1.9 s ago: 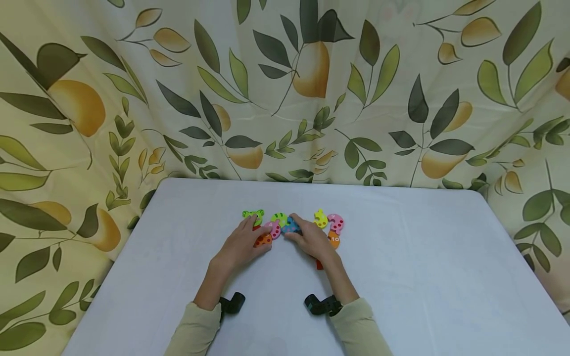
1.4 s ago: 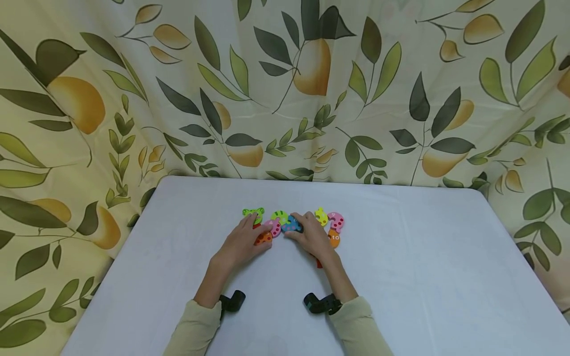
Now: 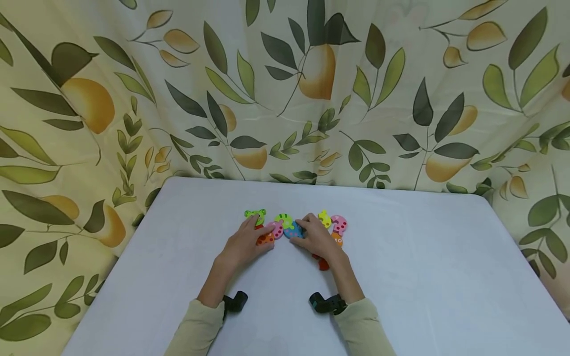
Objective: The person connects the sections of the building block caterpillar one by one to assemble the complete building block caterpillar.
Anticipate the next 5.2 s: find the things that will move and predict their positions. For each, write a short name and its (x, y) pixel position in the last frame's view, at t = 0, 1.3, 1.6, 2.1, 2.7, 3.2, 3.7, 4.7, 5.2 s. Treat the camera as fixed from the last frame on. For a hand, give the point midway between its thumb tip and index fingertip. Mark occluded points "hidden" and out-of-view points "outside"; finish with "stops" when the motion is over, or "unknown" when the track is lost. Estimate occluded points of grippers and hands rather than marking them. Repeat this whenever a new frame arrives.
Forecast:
left hand: (284, 235) (298, 234) stops
right hand: (302, 229) (319, 220) (345, 202) (346, 206) (345, 206) (341, 215) (340, 218) (343, 216) (330, 214)

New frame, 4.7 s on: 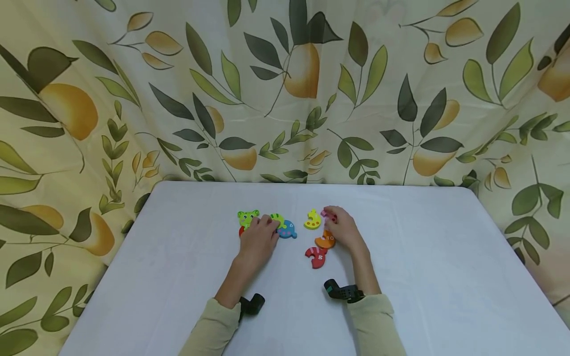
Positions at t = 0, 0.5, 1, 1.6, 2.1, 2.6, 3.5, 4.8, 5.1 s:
yellow caterpillar block: (313, 221) (313, 221) (311, 222) (305, 224) (300, 220) (295, 231) stops
right hand: (335, 213) (321, 212) (316, 222) (313, 225) (306, 220) (300, 232) stops

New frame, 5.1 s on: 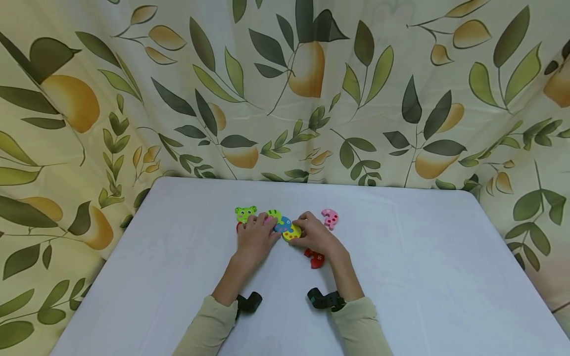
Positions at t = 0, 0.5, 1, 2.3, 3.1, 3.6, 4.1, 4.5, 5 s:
red striped caterpillar block: (315, 258) (315, 258) (315, 258) (315, 258) (312, 252) (311, 247) (310, 240) (309, 235) (306, 230)
right hand: (300, 233) (299, 235) (305, 229) (319, 248) (315, 256) (317, 251) (317, 243) (314, 236) (312, 232)

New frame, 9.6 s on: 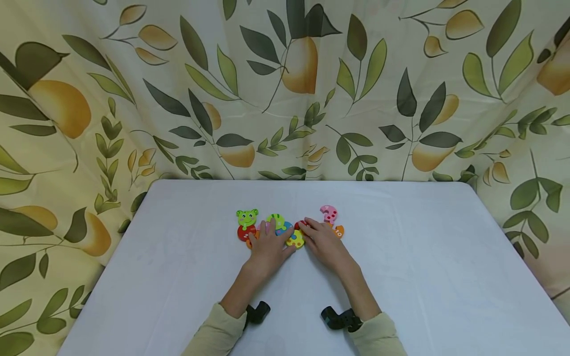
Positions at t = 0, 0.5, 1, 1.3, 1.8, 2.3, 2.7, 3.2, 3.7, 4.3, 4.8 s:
red striped caterpillar block: (302, 228) (302, 229) (304, 228) (305, 229) (305, 229) (305, 229) (306, 229) (303, 239) stops
pink spotted caterpillar block: (330, 214) (330, 214) (330, 214) (330, 214) (330, 214) (329, 214) (329, 213) (334, 219) (335, 219) stops
right hand: (310, 231) (310, 233) (312, 229) (336, 212) (350, 208) (342, 215) (333, 223) (341, 226) (343, 224) stops

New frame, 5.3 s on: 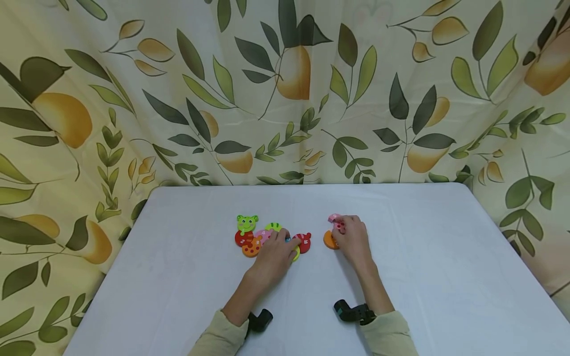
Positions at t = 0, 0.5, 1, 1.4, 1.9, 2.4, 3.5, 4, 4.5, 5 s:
pink spotted caterpillar block: (338, 222) (315, 227) (314, 231) stops
right hand: (345, 225) (322, 231) (321, 235) (319, 234) (320, 234) (320, 235) (330, 230) (347, 234) (333, 240) (339, 230)

